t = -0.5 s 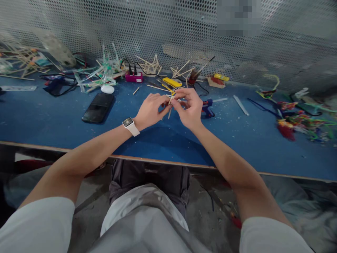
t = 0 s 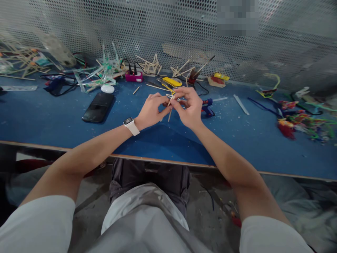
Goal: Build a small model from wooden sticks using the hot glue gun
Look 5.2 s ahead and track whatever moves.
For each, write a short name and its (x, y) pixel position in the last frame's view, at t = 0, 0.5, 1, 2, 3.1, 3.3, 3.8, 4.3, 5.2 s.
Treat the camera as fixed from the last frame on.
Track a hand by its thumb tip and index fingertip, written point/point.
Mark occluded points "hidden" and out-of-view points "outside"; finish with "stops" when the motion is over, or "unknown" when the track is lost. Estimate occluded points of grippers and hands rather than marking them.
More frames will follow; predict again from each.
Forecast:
left hand: (170, 106)/(167, 109) (170, 104)/(167, 111) (171, 104)/(168, 112) (174, 105)/(169, 115) (174, 104)/(170, 111) (173, 104)/(170, 110) (174, 104)/(170, 110) (176, 107)/(169, 111) (177, 109)/(170, 113)
right hand: (170, 102)/(172, 92) (171, 100)/(171, 92) (172, 102)/(171, 91) (172, 103)/(169, 95) (172, 102)/(169, 97) (173, 103)/(169, 98) (175, 104)/(169, 99) (187, 100)/(170, 103) (187, 99)/(170, 104)

